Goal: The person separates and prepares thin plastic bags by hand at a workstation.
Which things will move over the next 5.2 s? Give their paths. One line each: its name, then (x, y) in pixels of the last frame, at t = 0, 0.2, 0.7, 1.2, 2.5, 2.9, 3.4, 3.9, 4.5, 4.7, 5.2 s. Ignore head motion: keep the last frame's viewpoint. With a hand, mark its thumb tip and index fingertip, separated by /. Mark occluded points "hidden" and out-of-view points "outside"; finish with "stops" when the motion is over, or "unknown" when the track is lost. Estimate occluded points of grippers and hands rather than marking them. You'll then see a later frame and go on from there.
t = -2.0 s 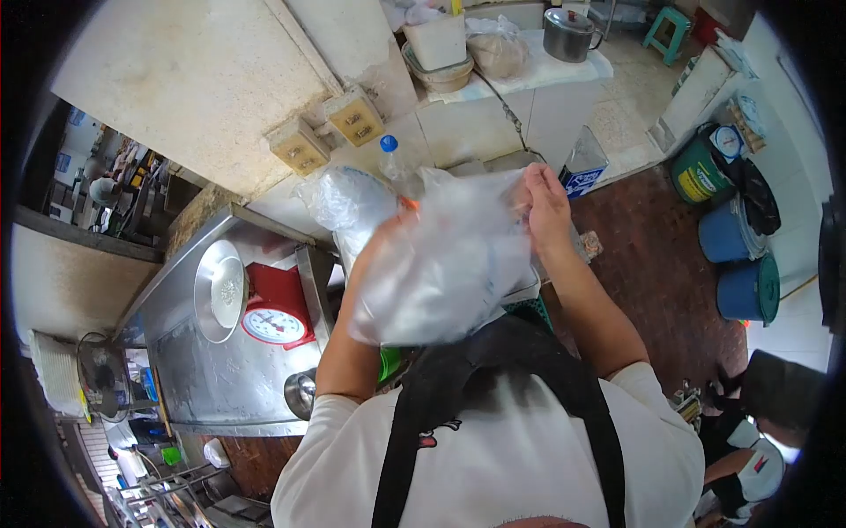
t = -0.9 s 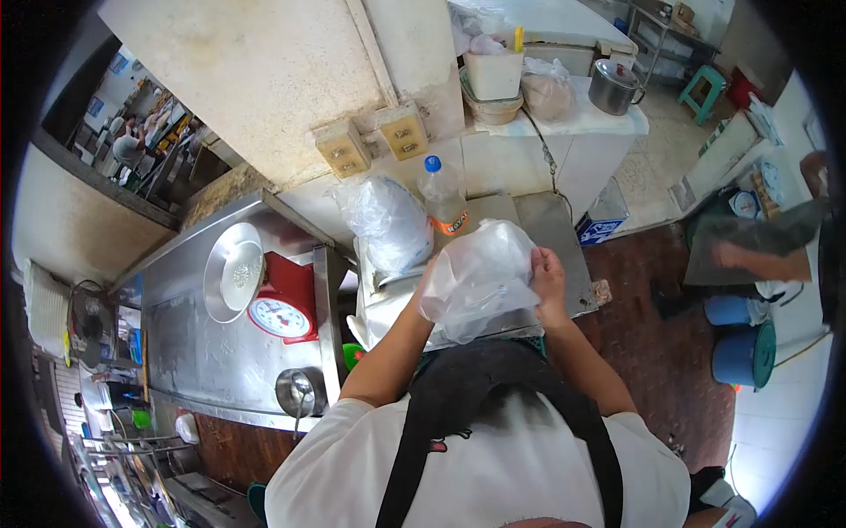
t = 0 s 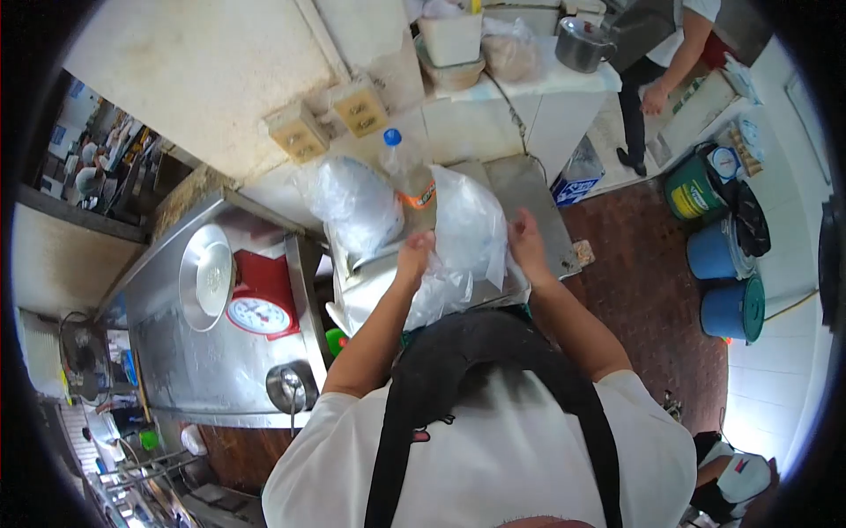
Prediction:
thin clear plastic bag: (467, 231) (468, 236) (464, 230) (438, 289) (443, 285) (476, 244) (474, 253) (478, 250) (469, 238) (474, 232) (475, 230)
left hand: (430, 238)/(432, 237) (456, 250)/(436, 223) (432, 251)/(434, 222) (419, 232)/(416, 243) (393, 206)/(409, 211) (444, 224)/(448, 229) (446, 233)/(448, 233) (449, 238)/(447, 244) (470, 267)/(456, 236) (477, 274)/(453, 236) (404, 283)/(404, 274)
right hand: (509, 226)/(518, 214) (508, 215)/(509, 195) (485, 239)/(484, 210) (477, 237)/(478, 220) (541, 194)/(515, 171) (518, 229)/(512, 217) (503, 236)/(495, 235) (501, 246)/(502, 240) (480, 258)/(500, 217) (498, 245)/(505, 208) (468, 296)/(444, 274)

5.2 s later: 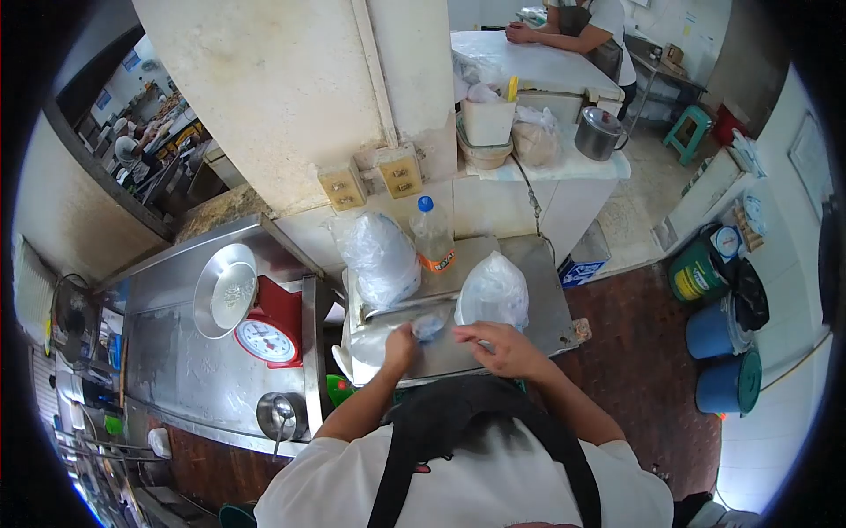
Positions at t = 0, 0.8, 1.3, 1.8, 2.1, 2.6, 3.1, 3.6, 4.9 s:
blue-printed pack of plastic bags: (412, 333) (395, 400) (402, 380) (416, 338) (403, 332) (417, 336) (406, 339) (413, 330) (414, 323)
left hand: (413, 338)/(413, 330) (513, 348)/(496, 351) (499, 367)/(489, 363) (363, 303)/(370, 304) (421, 316)/(419, 309) (420, 326)/(420, 315) (421, 341)/(425, 321) (429, 337)/(429, 315) (428, 333)/(425, 310)
right hand: (474, 350)/(457, 328) (403, 354)/(400, 342) (397, 370)/(389, 360) (459, 340)/(449, 317) (448, 328)/(448, 291) (459, 330)/(461, 324) (452, 319)/(455, 310) (450, 308)/(450, 289) (435, 312)/(439, 299)

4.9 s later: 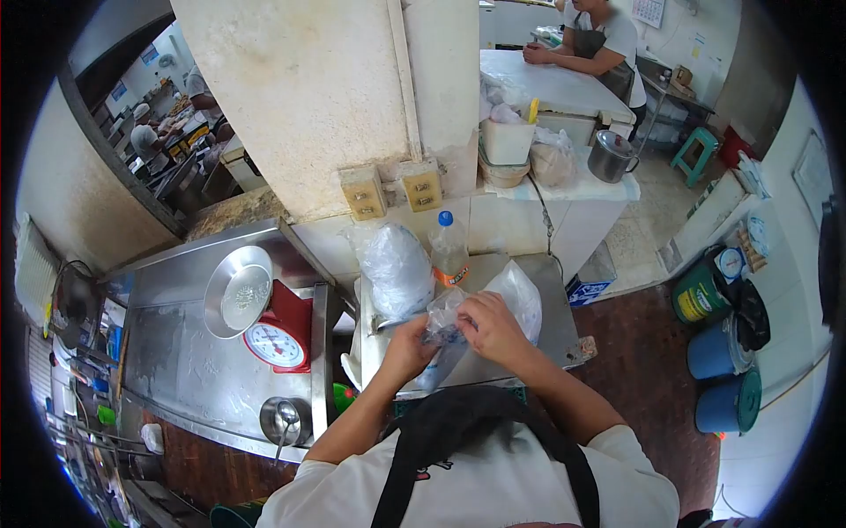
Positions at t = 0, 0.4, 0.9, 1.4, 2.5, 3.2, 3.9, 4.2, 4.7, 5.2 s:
thin clear plastic bag: hidden (446, 303) (499, 273) (481, 301) (464, 301) (500, 318) (523, 394) (539, 392) (494, 343) (481, 322)
blue-printed pack of plastic bags: (442, 330) (433, 337) (399, 324) (412, 347) stops
left hand: (445, 343)/(443, 321) (435, 350)/(442, 329) (415, 333)/(422, 318) (459, 330)/(456, 311) (378, 278)/(381, 273) (396, 291)/(393, 290) (472, 329)/(482, 314) (483, 324)/(493, 318) (452, 261)/(475, 264) (463, 301)/(472, 304)
right hand: (456, 323)/(460, 310) (456, 312)/(459, 300) (539, 251)/(533, 243) (515, 283)/(519, 276) (532, 300)/(530, 299) (572, 285)/(569, 283) (498, 325)/(494, 308) (512, 312)/(509, 311) (579, 286)/(551, 276) (540, 294)/(535, 291)

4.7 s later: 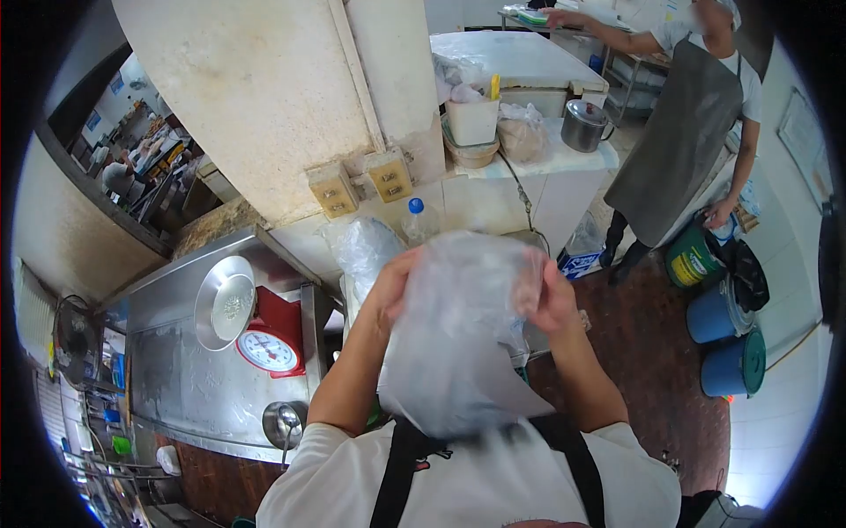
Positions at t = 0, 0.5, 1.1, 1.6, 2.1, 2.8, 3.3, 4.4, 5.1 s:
thin clear plastic bag: (460, 330) (466, 303) (483, 295) (484, 268) (486, 274) (465, 292) stops
blue-printed pack of plastic bags: (391, 339) (391, 339) (391, 339) (391, 339) (391, 339) (410, 331) (428, 350) (418, 334) (421, 339)
left hand: (419, 249)/(443, 249) (445, 287)/(455, 289) (453, 292)/(457, 299) (486, 318)/(468, 275) (486, 304)/(467, 262) (404, 327)/(402, 324) (439, 366)/(443, 328) (421, 310)/(425, 313) (408, 298)/(421, 306)
right hand: (555, 261)/(524, 253) (519, 272)/(514, 270) (502, 293)/(497, 289) (477, 300)/(499, 257) (470, 298)/(503, 250) (465, 338)/(469, 294) (443, 324)/(451, 319) (441, 333)/(445, 322) (442, 323)/(448, 307)

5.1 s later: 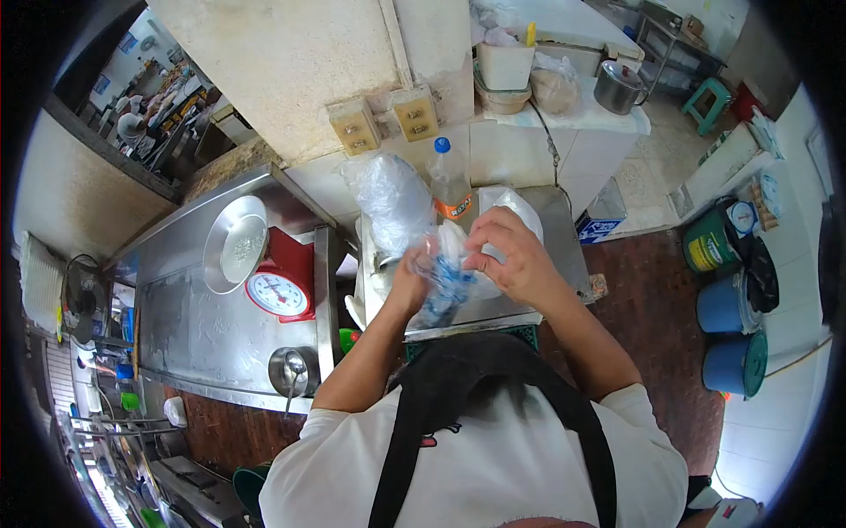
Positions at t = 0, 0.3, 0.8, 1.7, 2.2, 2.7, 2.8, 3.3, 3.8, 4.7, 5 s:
thin clear plastic bag: hidden hidden (458, 245) (488, 245) (519, 208) (490, 232) (490, 228) (471, 233) (466, 216) (472, 254) (474, 268)
blue-printed pack of plastic bags: (443, 280) (443, 282) (449, 302) (427, 318) (402, 284) (417, 267) stops
left hand: (430, 237)/(443, 248) (428, 237)/(441, 245) (472, 291)/(454, 221) (461, 299)/(467, 270) (446, 294)/(455, 268) (490, 264)/(475, 210) (494, 263)/(486, 223) (437, 225)/(445, 222) (412, 213)/(418, 209) (390, 223)/(412, 219) (471, 239)/(471, 229)
right hand: (467, 264)/(476, 247) (479, 248)/(478, 241) (480, 248)/(475, 235) (507, 238)/(505, 210) (547, 203)/(544, 194) (483, 252)/(488, 239) (485, 238)/(494, 223) (504, 233)/(503, 224) (537, 196)/(532, 189) (572, 190)/(567, 187) (512, 214)/(504, 212)

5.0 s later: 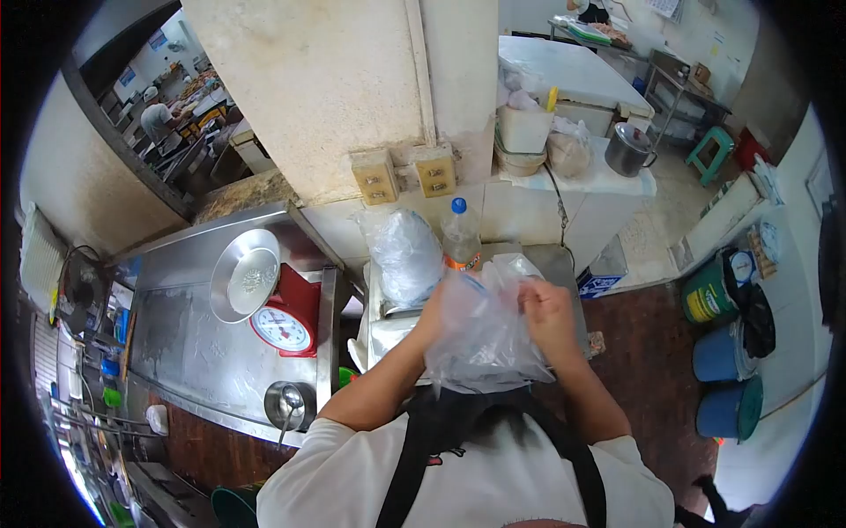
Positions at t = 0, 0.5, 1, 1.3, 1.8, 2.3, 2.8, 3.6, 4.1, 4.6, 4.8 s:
thin clear plastic bag: (482, 330) (491, 295) (496, 309) (499, 305) (504, 300) (502, 307) (453, 316) (464, 320) (468, 313) (438, 355) (453, 329)
left hand: (481, 301)/(481, 291) (462, 260)/(471, 260) (475, 290)/(491, 287) (465, 299)/(478, 301) (495, 325)/(478, 288) (485, 302)/(492, 276) (467, 284)/(480, 271) (457, 285)/(467, 281) (450, 284)/(468, 280) (489, 289)/(505, 286) (488, 303)/(506, 306)
right hand: (524, 284)/(516, 281) (550, 276)/(544, 255) (532, 305)/(534, 295) (525, 304)/(526, 294) (536, 294)/(531, 287) (510, 306)/(520, 277) (507, 291)/(517, 271) (529, 293)/(528, 294) (581, 266)/(576, 262) (520, 308)/(520, 305) (550, 308)/(538, 296)

